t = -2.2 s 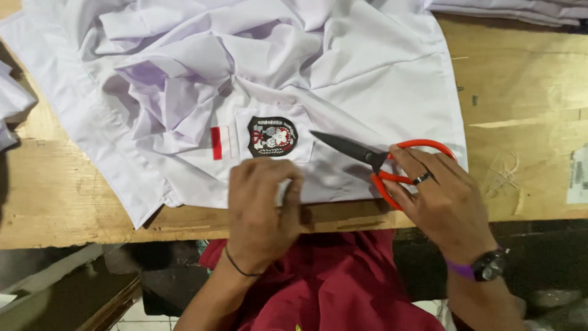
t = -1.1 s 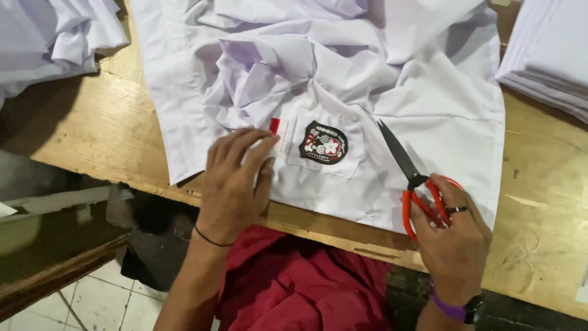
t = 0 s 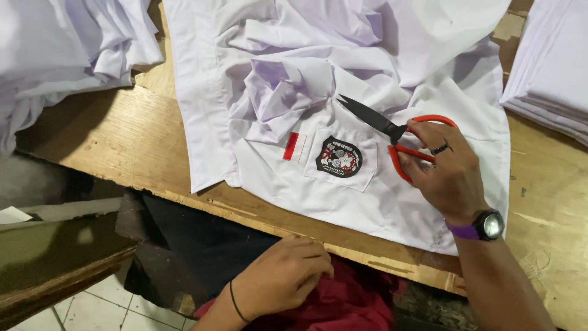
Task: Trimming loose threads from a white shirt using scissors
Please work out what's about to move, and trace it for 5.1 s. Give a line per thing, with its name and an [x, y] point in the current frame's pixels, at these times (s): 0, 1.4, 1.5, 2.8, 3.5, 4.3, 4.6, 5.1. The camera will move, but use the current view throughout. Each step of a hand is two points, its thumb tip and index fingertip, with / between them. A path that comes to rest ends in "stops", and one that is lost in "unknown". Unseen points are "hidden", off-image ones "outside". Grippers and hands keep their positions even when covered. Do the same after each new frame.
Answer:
red-handled scissors: [395, 132] [412, 125] [411, 124] [418, 125] [427, 124] [424, 130] [424, 126] [428, 125]
white shirt with pocket badge: [338, 106] [338, 106] [338, 106] [338, 106] [338, 106] [338, 106] [344, 99] [346, 90]
right hand: [401, 148]/[414, 125] [410, 138]/[427, 118] [409, 139]/[426, 118] [417, 142]/[433, 118] [422, 143]/[443, 119] [424, 145]/[443, 124] [424, 143]/[443, 121] [425, 143]/[447, 120]

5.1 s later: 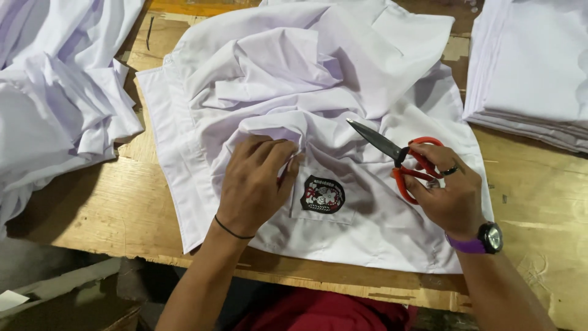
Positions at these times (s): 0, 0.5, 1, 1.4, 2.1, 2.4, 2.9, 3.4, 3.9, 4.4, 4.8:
red-handled scissors: [400, 155] [398, 159] [395, 160] [392, 164] [411, 200] [393, 199] [388, 193] [382, 187] [380, 186] [375, 186] [374, 185]
left hand: [295, 154]/[293, 147] [297, 166]/[295, 161] [286, 161]/[287, 159] [292, 164]/[294, 158] [303, 172]/[304, 166] [306, 167]/[302, 161] [307, 165]/[303, 162] [306, 164]/[304, 161] stops
right hand: [401, 171]/[416, 149] [397, 173]/[412, 151] [396, 175]/[410, 152] [394, 177]/[405, 154] [426, 226]/[428, 185] [410, 222]/[410, 187] [403, 216]/[404, 182] [394, 206]/[395, 176] [392, 203]/[393, 177] [384, 201]/[388, 177] [383, 202]/[385, 175]

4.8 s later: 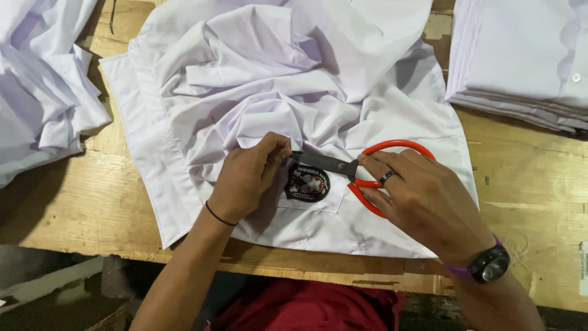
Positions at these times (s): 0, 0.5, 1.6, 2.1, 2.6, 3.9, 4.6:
left hand: [282, 154]/[284, 149] [281, 151]/[283, 148] [281, 149]/[282, 148] [281, 150]/[283, 149] [274, 142]/[276, 148] [282, 148]/[283, 152] [282, 147]/[283, 153]
right hand: [360, 186]/[361, 158] [361, 187]/[360, 158] [360, 188]/[361, 160] [360, 187]/[361, 160] [368, 184]/[367, 159] [363, 191]/[366, 164] [366, 191]/[372, 164]

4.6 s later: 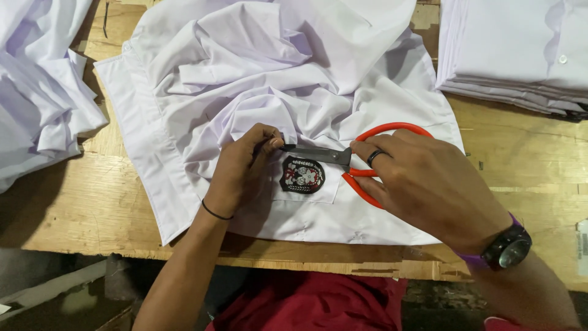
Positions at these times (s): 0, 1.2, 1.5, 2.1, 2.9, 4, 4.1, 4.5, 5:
red-handled scissors: [345, 158] [354, 162] [390, 118] [347, 119] [417, 92] [403, 96] [399, 96] [415, 91] [437, 85]
white shirt with pocket badge: [287, 111] [286, 112] [283, 119] [283, 119] [283, 119] [274, 121] [275, 120] [277, 117] [285, 115]
left hand: [277, 141]/[278, 147] [264, 133]/[263, 143] [227, 119]/[233, 124] [557, 278]/[551, 280] [481, 245]/[501, 259] [267, 141]/[267, 141] [258, 139]/[264, 135] [193, 142]/[216, 122] [136, 139]/[139, 131]
right hand: [360, 179]/[364, 152] [371, 185]/[385, 166] [395, 141]/[404, 110] [349, 135]/[364, 111] [411, 108]/[425, 93] [404, 114]/[414, 88] [403, 119]/[411, 90] [410, 112]/[422, 85] [430, 106]/[449, 78]

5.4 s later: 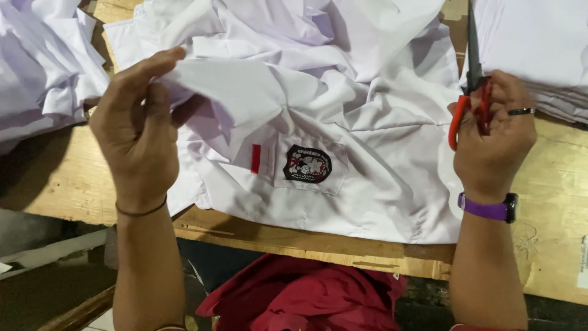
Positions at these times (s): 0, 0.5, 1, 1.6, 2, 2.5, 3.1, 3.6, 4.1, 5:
red-handled scissors: [475, 81] [499, 79] [484, 80] [356, 142] [375, 140] [374, 149] [371, 157] [366, 159] [366, 159] [378, 153]
white shirt with pocket badge: [301, 103] [292, 106] [287, 105] [291, 106] stops
left hand: [160, 88]/[163, 64] [186, 58]/[172, 23] [236, 122]/[230, 119] [268, 136]/[269, 133] [273, 130]/[269, 127] [295, 135]/[297, 130] [288, 144]/[296, 138] [290, 137]/[291, 138] [291, 138]/[292, 140] [293, 140]/[291, 140]
right hand: [472, 102]/[491, 74] [475, 97]/[510, 76] [471, 107]/[489, 81] [368, 160]/[366, 129] [390, 158]/[387, 131] [389, 170]/[385, 139] [384, 176]/[377, 146] [379, 177]/[373, 148] [379, 178]/[372, 148] [390, 174]/[386, 144]

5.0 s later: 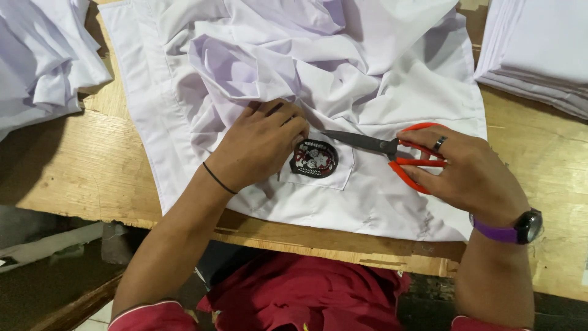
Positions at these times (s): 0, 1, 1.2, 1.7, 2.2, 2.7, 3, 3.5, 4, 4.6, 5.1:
red-handled scissors: [390, 148] [423, 125] [424, 126] [444, 162] [462, 193] [259, 197] [256, 192] [257, 193] [255, 194] [249, 193] [260, 195]
white shirt with pocket badge: [304, 97] [308, 100] [308, 101] [300, 101] [294, 104] [297, 120] stops
left hand: [302, 134]/[299, 134] [168, 131]/[171, 121] [182, 176]/[174, 152] [156, 185]/[142, 156] [181, 197]/[179, 194] [176, 194]/[176, 194] [176, 196]/[177, 193] [176, 194]/[178, 191] [173, 194]/[175, 192] [175, 193]/[177, 191] [135, 211]/[141, 206]
right hand: [402, 170]/[399, 139] [429, 151]/[433, 112] [429, 145]/[437, 111] unknown

